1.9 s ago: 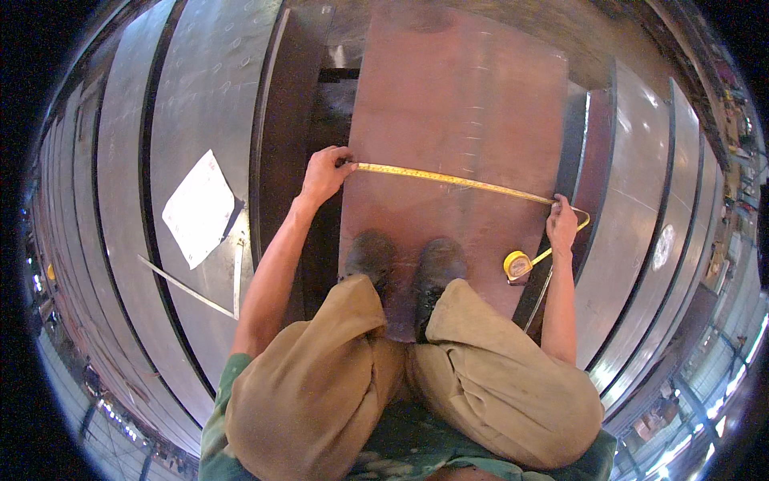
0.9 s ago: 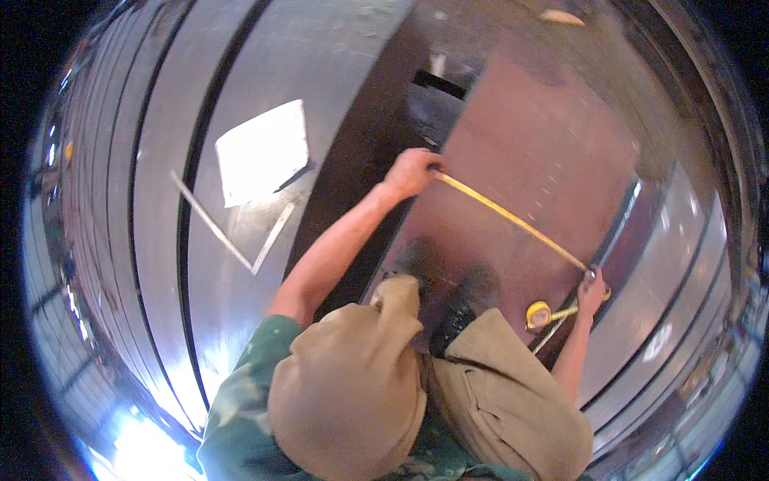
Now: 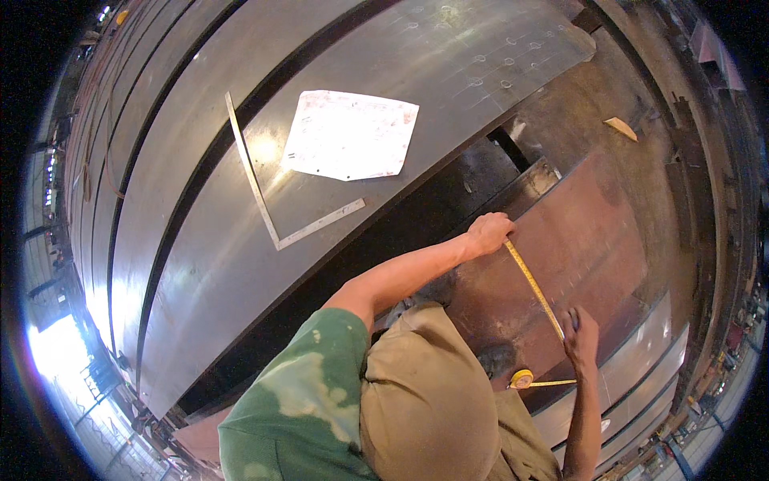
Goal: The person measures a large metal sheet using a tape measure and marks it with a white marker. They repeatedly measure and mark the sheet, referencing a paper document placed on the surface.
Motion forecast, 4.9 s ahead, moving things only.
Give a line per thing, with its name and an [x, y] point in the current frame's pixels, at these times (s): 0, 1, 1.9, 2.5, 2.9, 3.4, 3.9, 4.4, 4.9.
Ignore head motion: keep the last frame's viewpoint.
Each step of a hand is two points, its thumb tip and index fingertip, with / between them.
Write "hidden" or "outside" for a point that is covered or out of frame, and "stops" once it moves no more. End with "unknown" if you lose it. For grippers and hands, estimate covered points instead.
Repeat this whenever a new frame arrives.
yellow tape measure: [537, 292] [563, 334] [568, 346] [551, 315] [546, 303] [544, 304] [546, 305] [556, 324] [562, 330]
white paper document: [351, 136] [360, 139] [365, 139] [360, 139] [376, 133] [379, 126] [365, 149] stops
white marker pen: [573, 319] [432, 138] [440, 131] [462, 151] [456, 130] [451, 159] [469, 153] [538, 254] [535, 291]
right hand: [569, 315]/[575, 313] [425, 142]/[427, 133] [431, 133]/[452, 109] [448, 146]/[455, 147] [439, 123]/[442, 127] [447, 133]/[439, 140] [456, 139]/[463, 151] [556, 228]/[539, 228] [553, 274]/[545, 271]

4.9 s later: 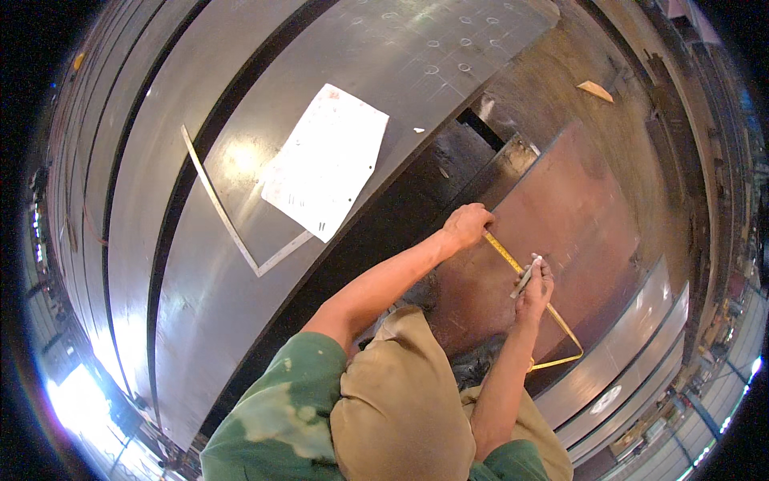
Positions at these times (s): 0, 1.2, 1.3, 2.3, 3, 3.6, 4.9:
yellow tape measure: [556, 315] [538, 295] stops
white marker pen: [524, 279] [502, 281] [503, 281] [487, 274] [548, 305] [549, 311] [607, 369]
right hand: [540, 259]/[532, 256] [513, 261]/[505, 261] [513, 261]/[506, 262] [493, 261]/[491, 262] [542, 297]/[545, 298] [546, 308]/[549, 306] [604, 372]/[609, 365]

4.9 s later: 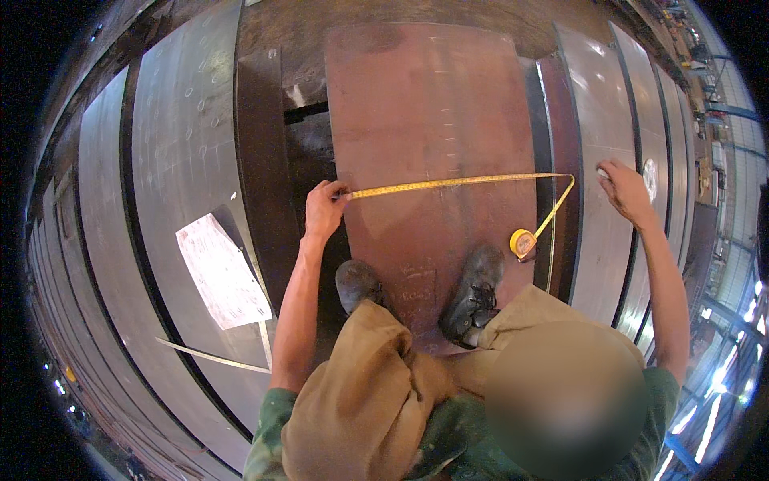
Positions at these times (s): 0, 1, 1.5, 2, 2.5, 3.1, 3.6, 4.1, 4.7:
yellow tape measure: [457, 182] [454, 182] [449, 183] [451, 182] [451, 182] [444, 156] [443, 84] stops
white marker pen: [602, 173] [549, 175] [548, 174] [547, 172] [550, 177] [548, 155] [537, 100] stops
left hand: [349, 196]/[346, 188] [345, 196]/[343, 188] [346, 196]/[343, 186] [348, 195]/[346, 188] [352, 194]/[350, 188] [335, 168]/[332, 161] [323, 98]/[320, 92] stops
right hand: [602, 179]/[600, 167] [544, 177]/[544, 166] [543, 174]/[542, 164] [546, 176]/[546, 168] [546, 178]/[544, 168] [543, 154]/[545, 150] [528, 98]/[528, 99] stops

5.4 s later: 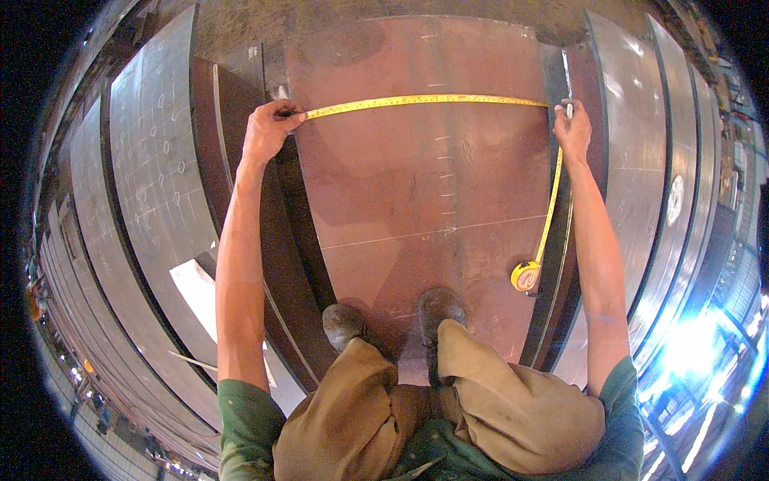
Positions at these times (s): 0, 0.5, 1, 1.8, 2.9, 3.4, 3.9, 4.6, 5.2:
yellow tape measure: [445, 97] [443, 98] [429, 100] [427, 99] [459, 96] [460, 95] [454, 95] [428, 99] [429, 97]
white marker pen: [570, 111] [486, 110] [442, 117] [442, 118] hidden hidden hidden [442, 115] [441, 110]
right hand: [558, 105]/[565, 102] [481, 109]/[484, 97] [438, 107]/[445, 111] [437, 106]/[446, 109] [515, 279]/[541, 255] [514, 271]/[540, 246] [538, 232]/[551, 221] [439, 111]/[445, 106] [439, 112]/[442, 106]

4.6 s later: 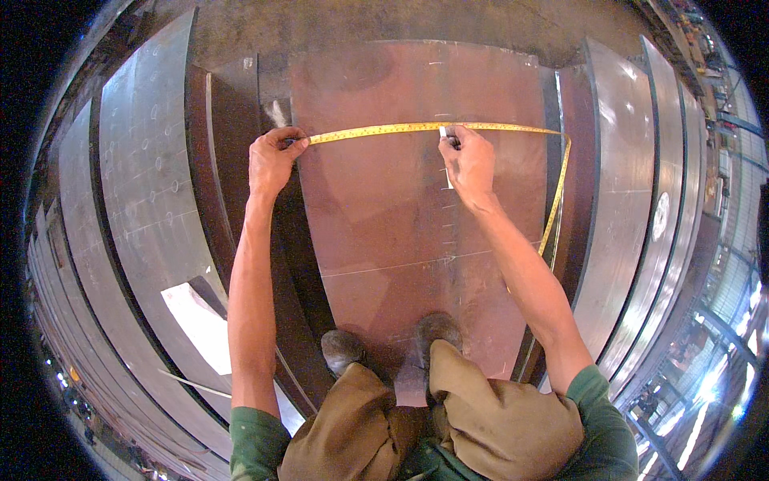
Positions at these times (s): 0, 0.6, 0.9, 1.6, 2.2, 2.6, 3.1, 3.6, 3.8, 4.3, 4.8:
yellow tape measure: [433, 126] [434, 125] [434, 126] [444, 124] [448, 124] [444, 124] [451, 123] [422, 120] [412, 123] [427, 115] [425, 114]
white marker pen: [446, 144] [445, 139] [446, 140] [477, 223] [497, 225] [511, 204] [532, 189] [485, 122] [481, 127] [497, 116] [495, 115]
left hand: [306, 140]/[298, 135] [307, 140]/[301, 134] [309, 140]/[301, 134] [306, 139]/[300, 133] [314, 134]/[305, 126] [314, 133]/[308, 124] [318, 130]/[313, 123] [308, 130]/[309, 120] [311, 132]/[309, 122] [327, 120]/[333, 116] [328, 123]/[331, 116]
right hand: [444, 140]/[449, 134] [444, 141]/[446, 135] [443, 141]/[446, 138] [465, 205]/[469, 198] [499, 228]/[503, 220] [507, 204]/[516, 205] [526, 190]/[535, 187] [477, 122]/[480, 104] [472, 124]/[474, 110] [489, 108]/[492, 101] [486, 109]/[491, 99]

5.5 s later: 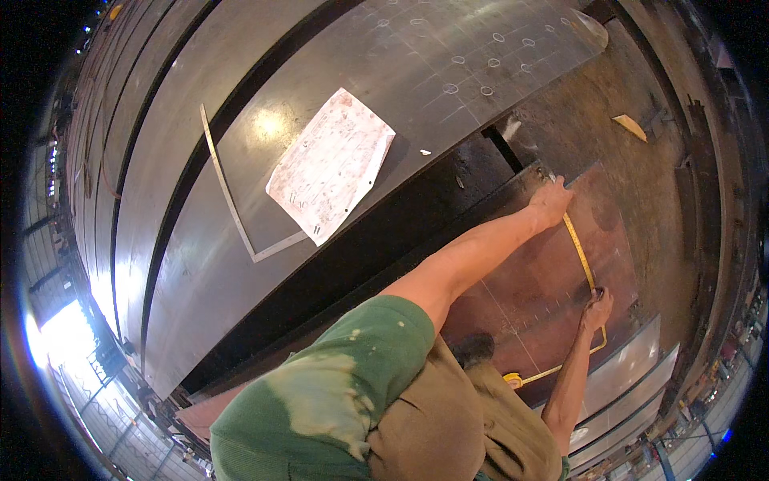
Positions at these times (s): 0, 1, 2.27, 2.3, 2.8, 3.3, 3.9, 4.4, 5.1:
yellow tape measure: [583, 259] [581, 267] [579, 264] [579, 264] [580, 264] [580, 264] [580, 264] [583, 270] [587, 279]
white marker pen: [595, 295] [590, 289] [587, 272] [587, 273] [587, 272] [586, 272] [586, 271] [593, 302] hidden
left hand: [557, 207]/[564, 199] [549, 200]/[551, 190] stops
right hand: [596, 289]/[600, 288] [589, 287]/[592, 286] [584, 272]/[585, 269] [584, 272]/[585, 269] [585, 273]/[586, 272] [584, 272]/[586, 271] [582, 272]/[586, 270] [594, 298]/[596, 300] [498, 378]/[523, 383]

